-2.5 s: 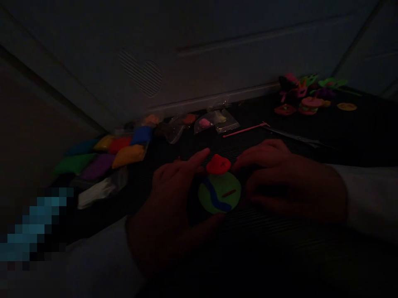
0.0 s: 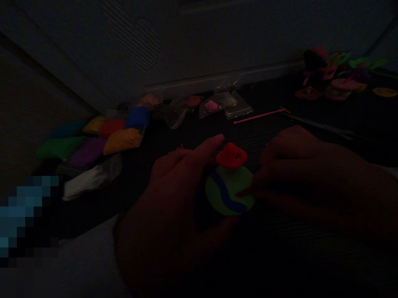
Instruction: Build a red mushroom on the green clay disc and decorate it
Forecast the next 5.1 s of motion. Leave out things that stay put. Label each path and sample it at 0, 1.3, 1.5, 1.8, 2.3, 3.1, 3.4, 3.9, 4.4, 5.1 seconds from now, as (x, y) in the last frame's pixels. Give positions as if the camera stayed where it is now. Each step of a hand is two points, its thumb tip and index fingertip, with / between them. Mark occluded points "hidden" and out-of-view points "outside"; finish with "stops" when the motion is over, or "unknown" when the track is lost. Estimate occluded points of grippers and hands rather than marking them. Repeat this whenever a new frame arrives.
short red clay strip: (246, 192) (244, 177) stops
small red clay lump: (180, 147) (180, 147) (180, 147) (180, 147) (188, 153) (293, 206) (290, 208) (293, 206) (287, 207) (223, 142)
thin rolled red clay strip: hidden hidden hidden hidden hidden hidden hidden hidden (294, 215) (290, 238)
left hand: (229, 213)/(224, 140) (230, 208)/(217, 153) (236, 201)/(218, 143) (166, 146)/(169, 129) (190, 154)/(190, 147) (291, 214)/(268, 171) (296, 215)/(270, 172) (297, 213)/(271, 171) (291, 208)/(272, 176) (223, 141)/(211, 119)
right hand: (261, 192)/(251, 189) (273, 179)/(264, 172) (272, 168)/(262, 163) (273, 161)/(261, 157) (274, 158)/(263, 153) (314, 218)/(296, 206) (308, 216)/(298, 211) (306, 213)/(295, 208) (305, 220)/(301, 207) (302, 241)/(297, 245)

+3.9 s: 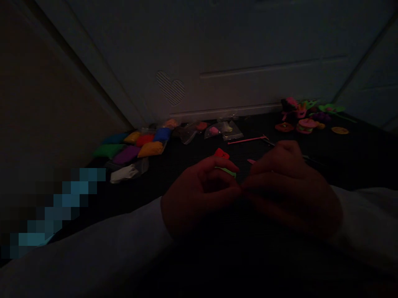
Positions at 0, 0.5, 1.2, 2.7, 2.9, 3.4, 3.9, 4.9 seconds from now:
small red clay lump: (241, 186) (238, 186) (212, 152) hidden hidden hidden hidden hidden
thin rolled red clay strip: hidden (244, 194) (246, 212) (241, 187) (246, 206) (242, 203) (239, 200) hidden
tiny red clay piece: hidden hidden hidden hidden hidden hidden (236, 198) (217, 180)
left hand: (245, 192)/(238, 172) (243, 190)/(237, 174) (213, 153)/(208, 141) (218, 189)/(208, 147) (217, 183)/(207, 144) (215, 178)/(207, 144) (233, 201)/(235, 193) (213, 176)/(215, 175)
right hand: (251, 194)/(243, 188) (251, 198)/(245, 188) (253, 215)/(247, 214) (250, 189)/(234, 186) (246, 208)/(252, 204) (247, 228)/(242, 199) (250, 203)/(244, 202) (243, 211)/(238, 212)

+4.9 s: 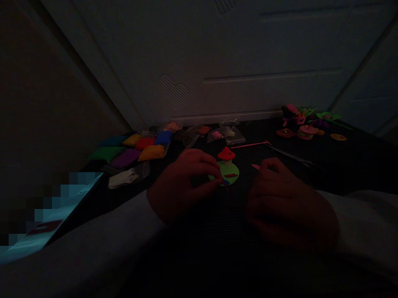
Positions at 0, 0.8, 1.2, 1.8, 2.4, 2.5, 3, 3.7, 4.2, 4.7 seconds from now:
tiny red clay piece: (224, 185) (200, 164) hidden hidden hidden hidden (228, 181) (241, 197) stops
left hand: (220, 181)/(221, 180) (199, 166)/(199, 164) (199, 164)/(199, 161) (200, 166)/(200, 163) (198, 165)/(199, 157) (199, 167)/(197, 160) (226, 183)/(226, 182) (239, 205)/(243, 200) (236, 199)/(239, 196) (236, 201)/(241, 198)
right hand: (253, 217)/(248, 219) (253, 205)/(244, 205) (254, 220)/(245, 210) (272, 241)/(243, 206) (273, 234)/(245, 203) (268, 220)/(245, 196) (256, 200)/(250, 199) (252, 201)/(246, 200) (250, 208)/(244, 195) (250, 206)/(245, 199)

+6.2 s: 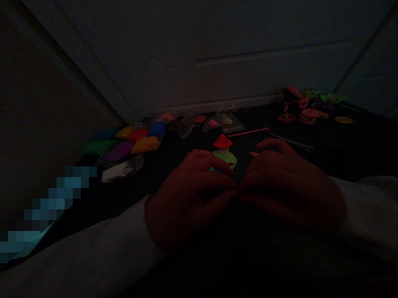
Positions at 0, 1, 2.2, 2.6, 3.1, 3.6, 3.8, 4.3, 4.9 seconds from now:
thin rolled red clay strip: (239, 190) (241, 184) (240, 189) (239, 200) (239, 198) (239, 192) (242, 193) (242, 203) (242, 199)
tiny red clay piece: (237, 190) (205, 155) (204, 155) (204, 156) (204, 155) (204, 156) (204, 155) (205, 157) (210, 159)
left hand: (233, 193)/(238, 190) (204, 156)/(203, 160) (202, 156)/(202, 159) (201, 156)/(201, 159) (201, 157)/(202, 160) (202, 157)/(202, 160) (203, 157)/(203, 160) (203, 159)/(204, 161) (209, 162)/(209, 164)
right hand: (248, 196)/(241, 188) (260, 215)/(240, 188) (269, 238)/(238, 194) (272, 243)/(237, 199) (271, 241)/(238, 198) (268, 230)/(238, 191) (266, 205)/(242, 177) (266, 216)/(242, 205) (251, 206)/(245, 198)

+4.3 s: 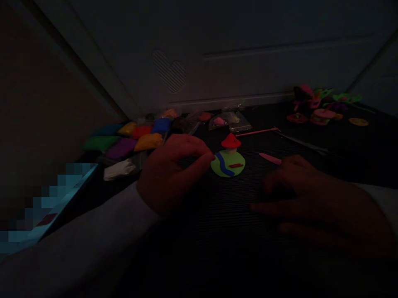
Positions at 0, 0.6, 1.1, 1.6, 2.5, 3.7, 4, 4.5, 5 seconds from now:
thin rolled red clay strip: (252, 208) (252, 203) (255, 200) (253, 192) (256, 194) (258, 195) (255, 195) (256, 194) (252, 190)
right hand: (279, 223)/(252, 210) (262, 211)/(255, 201) (261, 204)/(261, 202) (279, 214)/(254, 193) (263, 205)/(261, 196) (269, 200)/(261, 196) (263, 201)/(259, 198) (277, 205)/(256, 190) (259, 196)/(257, 194)

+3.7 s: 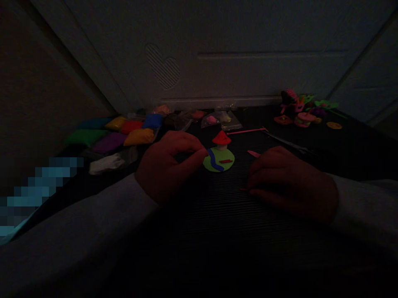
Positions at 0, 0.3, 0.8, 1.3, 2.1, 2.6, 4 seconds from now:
thin rolled red clay strip: (245, 189) (242, 188) (242, 187) (239, 184) (239, 179) (241, 184) (239, 189)
left hand: (206, 153)/(205, 155) (206, 152)/(205, 156) (206, 152)/(204, 155) (206, 152)/(206, 155) (204, 152)/(204, 154) (200, 147)/(201, 152) (202, 149)/(201, 153)
right hand: (254, 193)/(248, 190) (249, 194)/(246, 191) (261, 197)/(243, 184) (246, 190)/(244, 188) (260, 203)/(236, 180) (268, 219)/(239, 186) (266, 225)/(237, 190)

